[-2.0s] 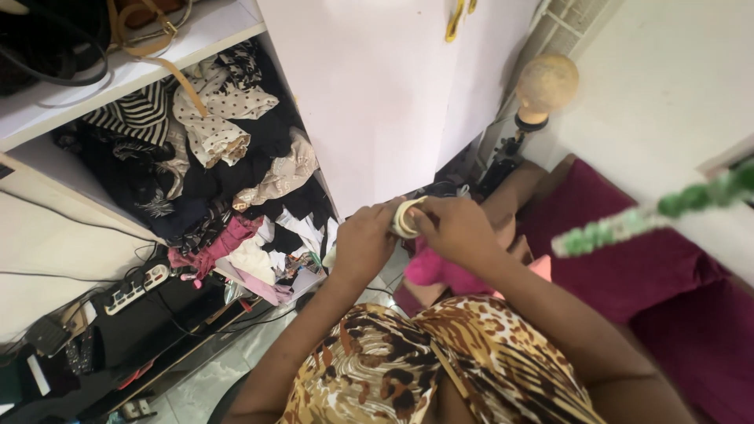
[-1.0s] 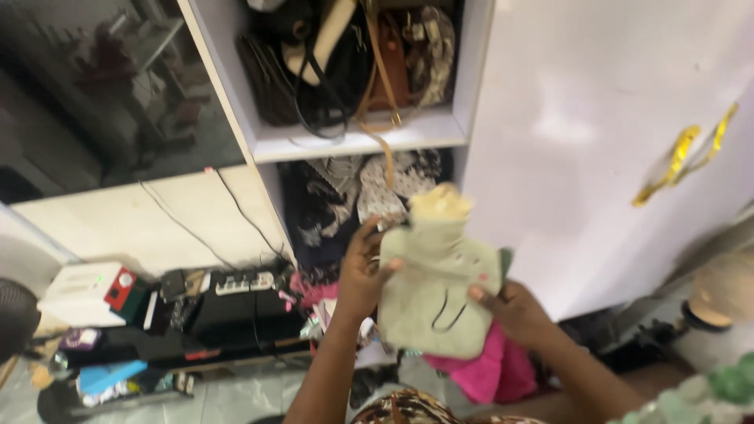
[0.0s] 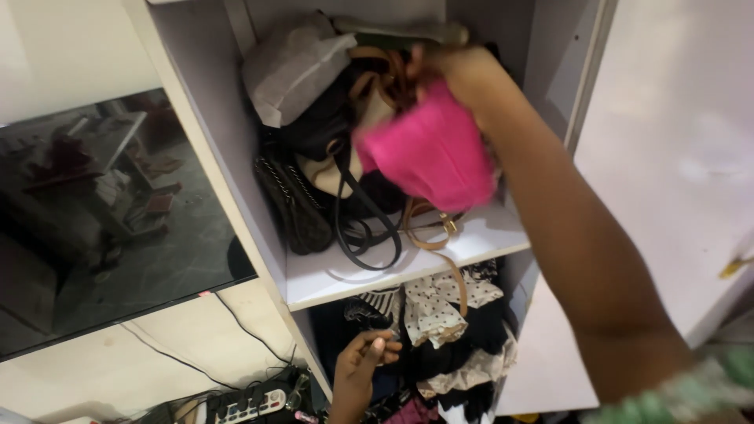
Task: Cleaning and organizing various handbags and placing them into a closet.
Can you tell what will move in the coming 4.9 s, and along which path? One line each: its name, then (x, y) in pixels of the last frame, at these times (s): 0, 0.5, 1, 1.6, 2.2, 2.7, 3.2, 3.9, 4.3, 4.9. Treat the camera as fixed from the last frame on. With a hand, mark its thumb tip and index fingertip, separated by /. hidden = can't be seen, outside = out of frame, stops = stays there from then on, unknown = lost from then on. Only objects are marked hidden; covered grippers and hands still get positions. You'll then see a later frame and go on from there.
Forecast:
bright pink cleaning cloth: (430, 153) outside outside outside outside outside hidden hidden hidden outside
left hand: (380, 340)/(391, 336) (537, 370)/(544, 376) outside outside outside outside outside outside outside outside
right hand: (425, 58)/(414, 62) outside outside outside outside outside unknown

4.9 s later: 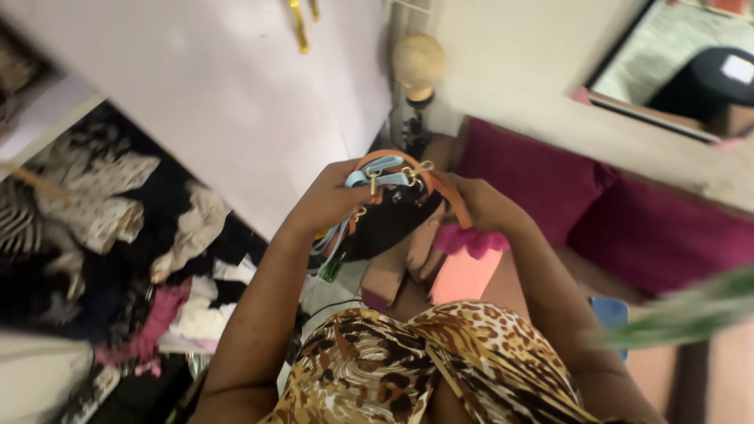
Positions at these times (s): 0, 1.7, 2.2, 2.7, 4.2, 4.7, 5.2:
bright pink cleaning cloth: (471, 241) outside outside (219, 192) (564, 366) outside (568, 356)
round black handbag with tan handles and light blue strap: (386, 212) outside outside outside hidden hidden hidden
blue denim shoulder bag: (609, 318) (609, 318) (609, 318) (609, 318) (609, 318) (609, 318) (653, 351)
right hand: (432, 229)/(427, 173) outside outside (197, 122)/(197, 126) (601, 332)/(589, 329) (601, 376)/(612, 370) (583, 337)/(584, 334)

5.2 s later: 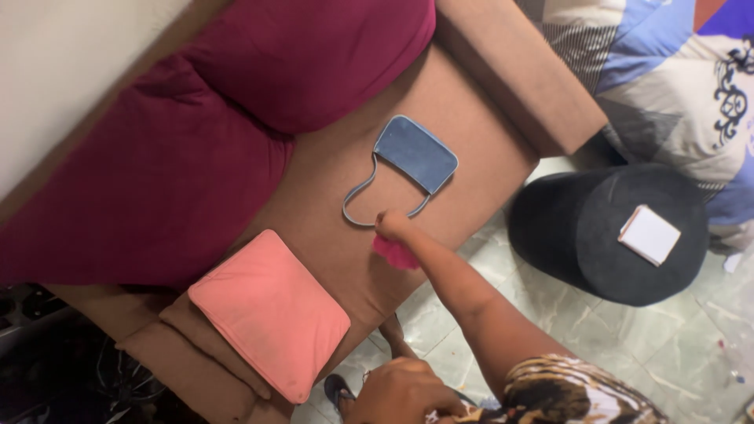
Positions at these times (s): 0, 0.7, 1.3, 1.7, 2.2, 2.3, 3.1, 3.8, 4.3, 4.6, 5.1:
bright pink cleaning cloth: (395, 253) (393, 247) outside outside outside outside outside outside outside outside outside
blue denim shoulder bag: (416, 154) (409, 159) (275, 338) (271, 352) (209, 408) (205, 416) outside (258, 395) (225, 362) (245, 369) (298, 369)
left hand: (455, 423)/(459, 411) (432, 412)/(425, 397) (253, 365)/(264, 341) outside outside outside outside outside outside outside outside
right hand: (382, 229)/(380, 220) (381, 221)/(382, 200) outside outside outside outside outside outside outside outside outside

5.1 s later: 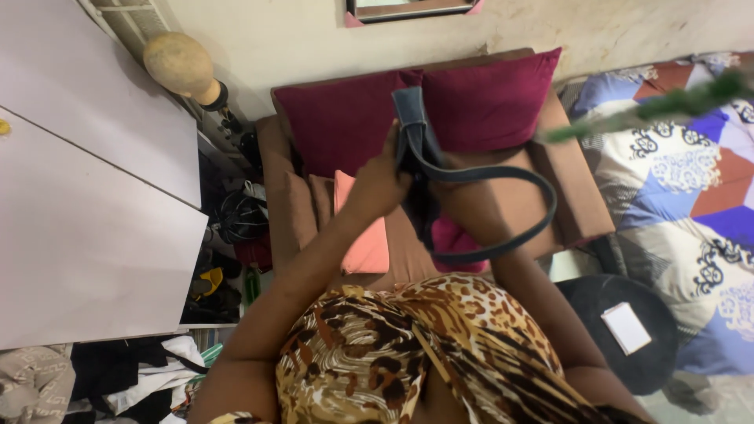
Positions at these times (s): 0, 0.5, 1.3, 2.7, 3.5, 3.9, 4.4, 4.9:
bright pink cleaning cloth: (456, 245) (476, 241) (511, 243) (364, 154) (238, 298) (163, 285) (181, 325) outside
blue denim shoulder bag: (418, 165) (429, 175) (438, 230) (300, 271) (289, 362) (195, 402) outside outside
left hand: (404, 175)/(384, 119) (405, 187)/(398, 130) (439, 213)/(417, 186) (133, 288)/(198, 277) (28, 390)/(103, 397) outside outside unknown
right hand: (432, 178)/(427, 152) (455, 183)/(455, 155) (450, 232)/(441, 207) (358, 120)/(337, 83) (238, 307)/(217, 307) (141, 277)/(100, 255) (176, 342)/(104, 347) outside

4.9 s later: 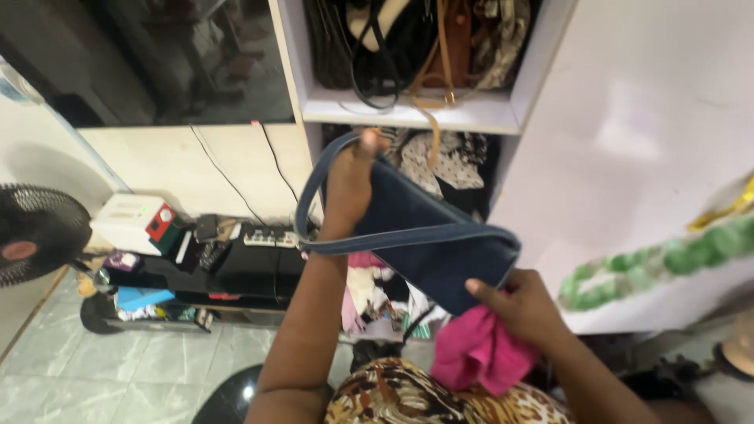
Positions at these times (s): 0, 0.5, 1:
bright pink cleaning cloth: (481, 351) (411, 128) outside
blue denim shoulder bag: (430, 236) outside outside
left hand: (354, 136)/(376, 148) (347, 145)/(344, 131) (317, 140)/(326, 139)
right hand: (470, 288)/(472, 286) (425, 38)/(426, 74) outside

